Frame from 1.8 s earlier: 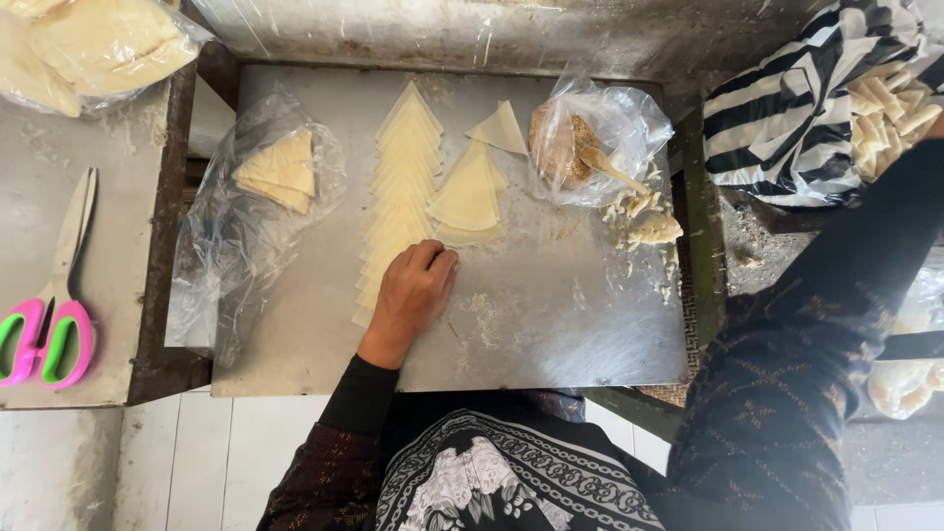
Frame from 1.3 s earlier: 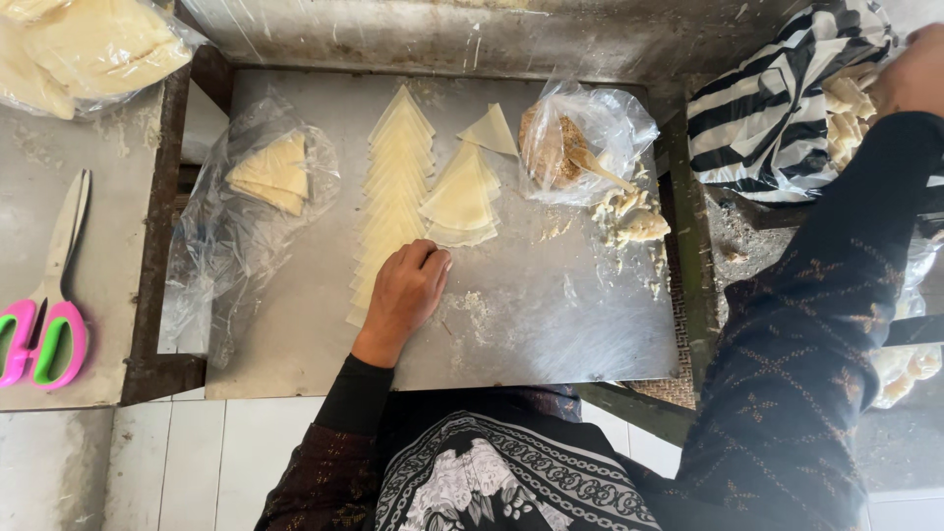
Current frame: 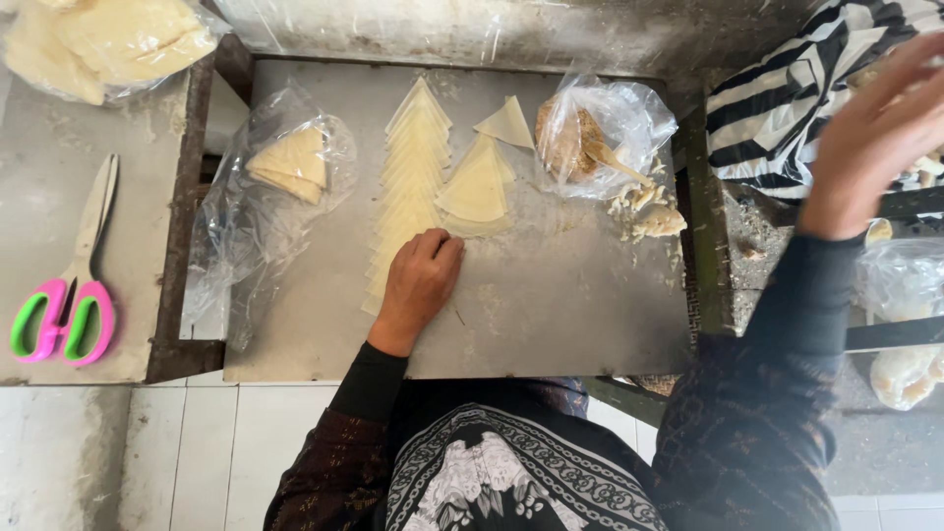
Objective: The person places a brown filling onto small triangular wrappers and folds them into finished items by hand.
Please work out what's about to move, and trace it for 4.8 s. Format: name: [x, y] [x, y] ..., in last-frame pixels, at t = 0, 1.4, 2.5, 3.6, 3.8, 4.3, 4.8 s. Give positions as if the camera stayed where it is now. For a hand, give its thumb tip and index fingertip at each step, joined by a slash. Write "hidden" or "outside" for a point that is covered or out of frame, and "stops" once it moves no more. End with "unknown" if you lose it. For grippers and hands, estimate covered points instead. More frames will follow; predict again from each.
triangular pastry wrapper: [475, 184] [524, 165] [492, 284] [482, 268] [464, 236] [506, 298] [513, 315]
left hand: [460, 250]/[457, 244] [462, 253]/[462, 238] [473, 294]/[471, 282] [468, 276]/[462, 259] [467, 242]/[461, 220] [529, 338]/[535, 312] [496, 321]/[486, 313]
right hand: [876, 68]/[865, 71] [542, 167]/[534, 159] [627, 231]/[621, 220] [544, 264]/[536, 245] [550, 263]/[545, 248] [555, 268]/[541, 257] [544, 294]/[522, 274]

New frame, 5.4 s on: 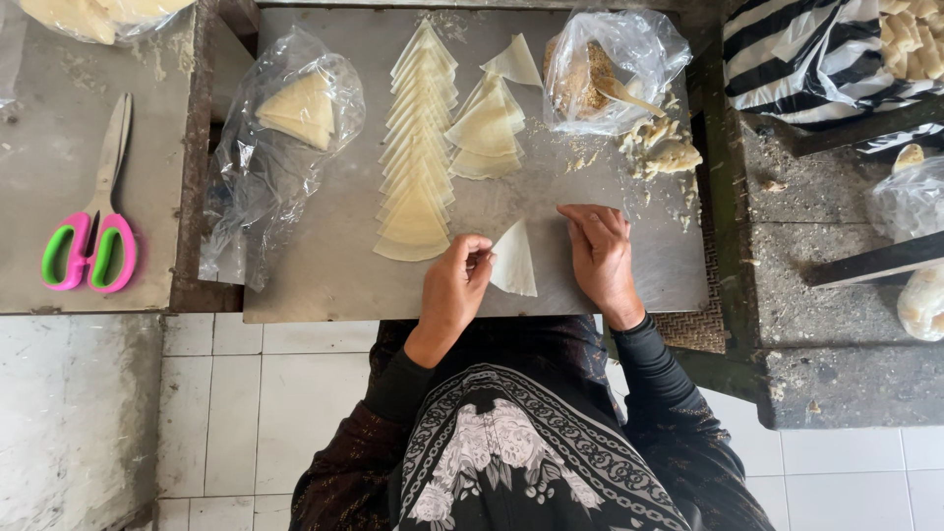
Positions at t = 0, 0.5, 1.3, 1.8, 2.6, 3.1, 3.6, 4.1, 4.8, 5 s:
triangular pastry wrapper: [512, 261] [509, 269] [520, 282] [517, 275] [476, 242] [494, 237] [499, 247] stops
left hand: [495, 255]/[485, 242] [507, 263]/[505, 251] [500, 273]/[490, 250] [503, 275]/[496, 257] [492, 271]/[494, 262] [526, 278]/[522, 260] [477, 257]/[469, 247] stops
right hand: [575, 225]/[563, 209] [551, 246]/[550, 217] [552, 261]/[552, 242] [554, 268]/[558, 250] [490, 219]/[482, 209] [559, 203]/[536, 188] [691, 203]/[676, 165] [667, 194]/[655, 170] [557, 242]/[519, 214] [537, 245]/[502, 213]

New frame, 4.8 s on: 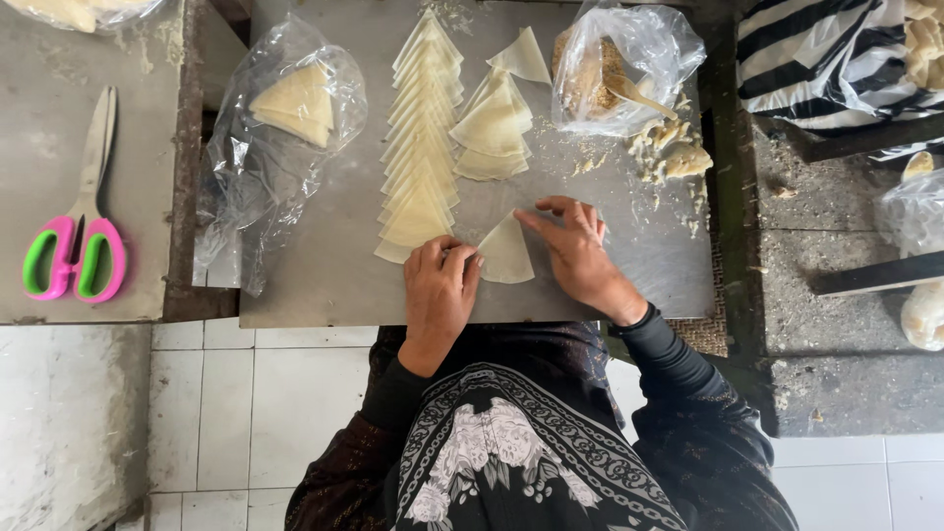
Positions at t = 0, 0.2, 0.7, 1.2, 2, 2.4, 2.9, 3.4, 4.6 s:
small spoon: [637, 97] [637, 97] [637, 97] [637, 97] [634, 95] [642, 121] [539, 232] [521, 256] [627, 124]
right hand: [561, 246]/[523, 217] [541, 249]/[506, 216] [572, 221]/[545, 190] [691, 167]/[694, 128] [639, 108]/[651, 75] [661, 126]/[691, 103] [574, 234]/[592, 203] [557, 271]/[552, 267] [622, 161]/[646, 133]

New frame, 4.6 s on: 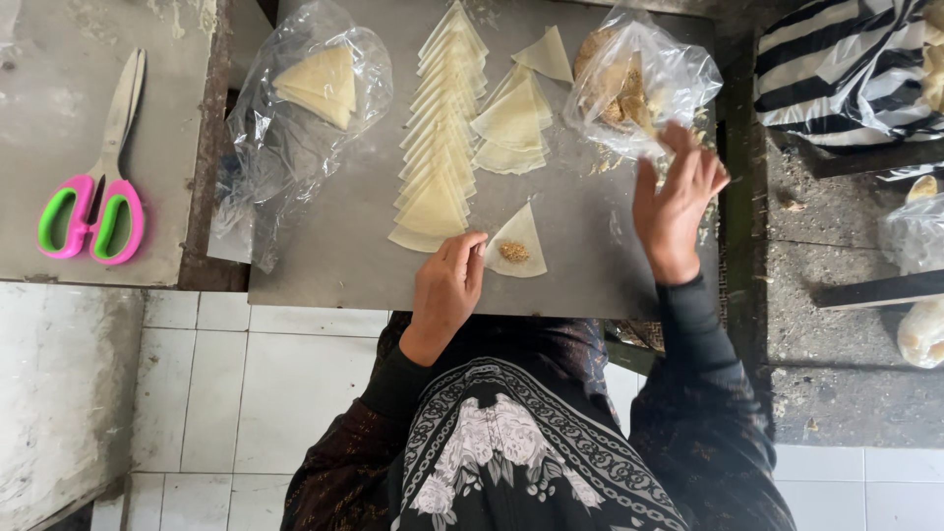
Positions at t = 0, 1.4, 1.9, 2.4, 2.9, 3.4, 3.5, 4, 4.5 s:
left hand: [481, 249]/[479, 236] [484, 267]/[491, 248] [486, 272]/[499, 257] [478, 282]/[500, 269] [496, 275]/[512, 265] [514, 267]/[513, 258] [515, 268]/[513, 258] [514, 282]/[515, 261] [513, 274]/[514, 260]
right hand: [640, 165]/[667, 137] [563, 267]/[555, 243] [552, 274]/[546, 249] [549, 277]/[549, 248] [544, 274]/[545, 248] [538, 271]/[541, 248] [536, 272]/[540, 250] [530, 283]/[529, 261] [526, 287]/[526, 259]

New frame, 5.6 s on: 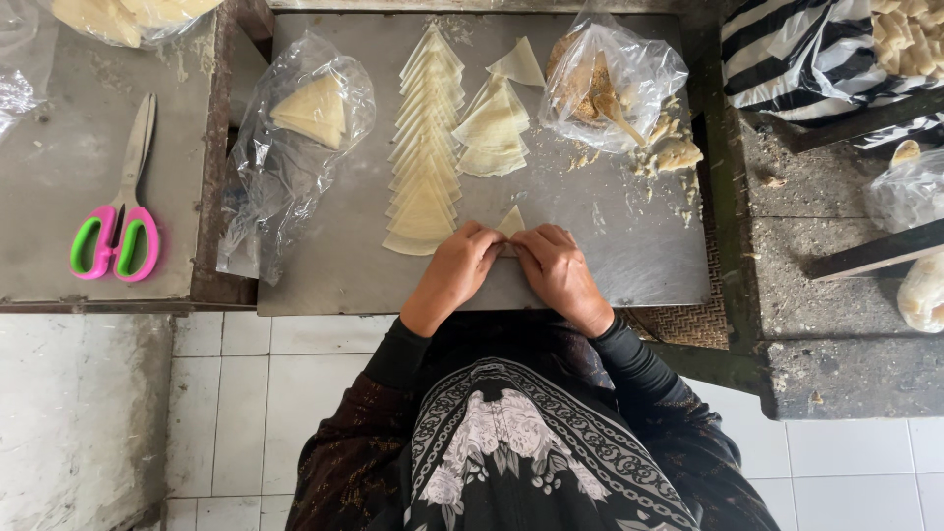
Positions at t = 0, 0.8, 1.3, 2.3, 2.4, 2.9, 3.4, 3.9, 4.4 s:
right hand: [520, 250]/[516, 238] [514, 253]/[514, 241] [518, 247]/[519, 228] [683, 223]/[664, 195] [683, 228]/[662, 195] [669, 221]/[668, 210] [622, 238]/[618, 230] [517, 246]/[515, 233] [520, 244]/[512, 228]

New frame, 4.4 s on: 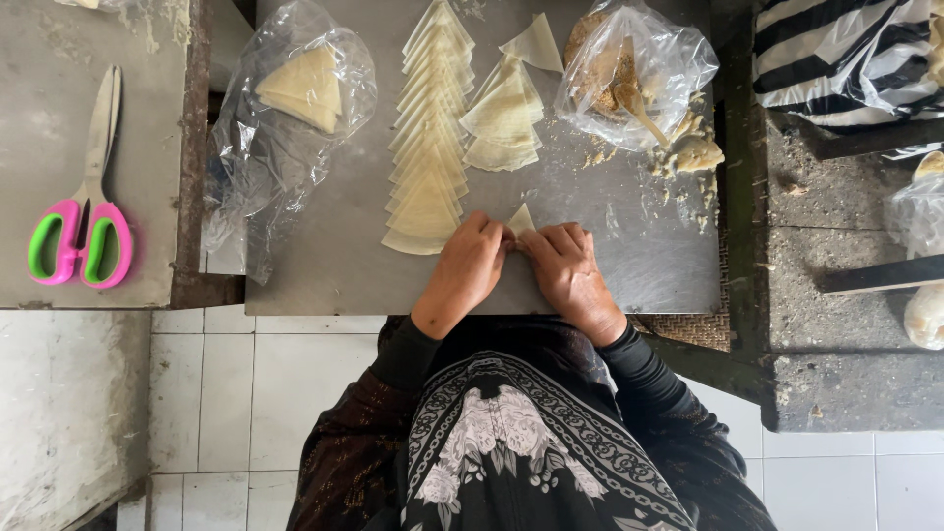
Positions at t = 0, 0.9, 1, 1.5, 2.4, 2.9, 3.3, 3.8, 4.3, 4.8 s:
triangular pastry wrapper: [519, 227] [517, 224] [516, 223] [516, 223] [514, 202] [657, 165] hidden hidden hidden hidden
triangular pastry wrapper: [500, 112] [500, 112] [500, 112] [500, 112] [500, 112] [500, 112] [500, 112] [500, 112] [503, 90] [503, 94]
left hand: [505, 243]/[504, 239] [502, 242]/[504, 233] [502, 239]/[503, 232] [503, 233]/[505, 225] [491, 217]/[494, 195] [458, 172]/[456, 155] [451, 142]/[462, 133] [465, 138]/[461, 130] [460, 123]/[458, 120] [476, 131]/[475, 115]
right hand: [527, 255]/[520, 239] [520, 242]/[517, 230] [520, 241]/[516, 230] [533, 241]/[521, 221] [529, 218]/[529, 188] [640, 155]/[646, 134] unknown

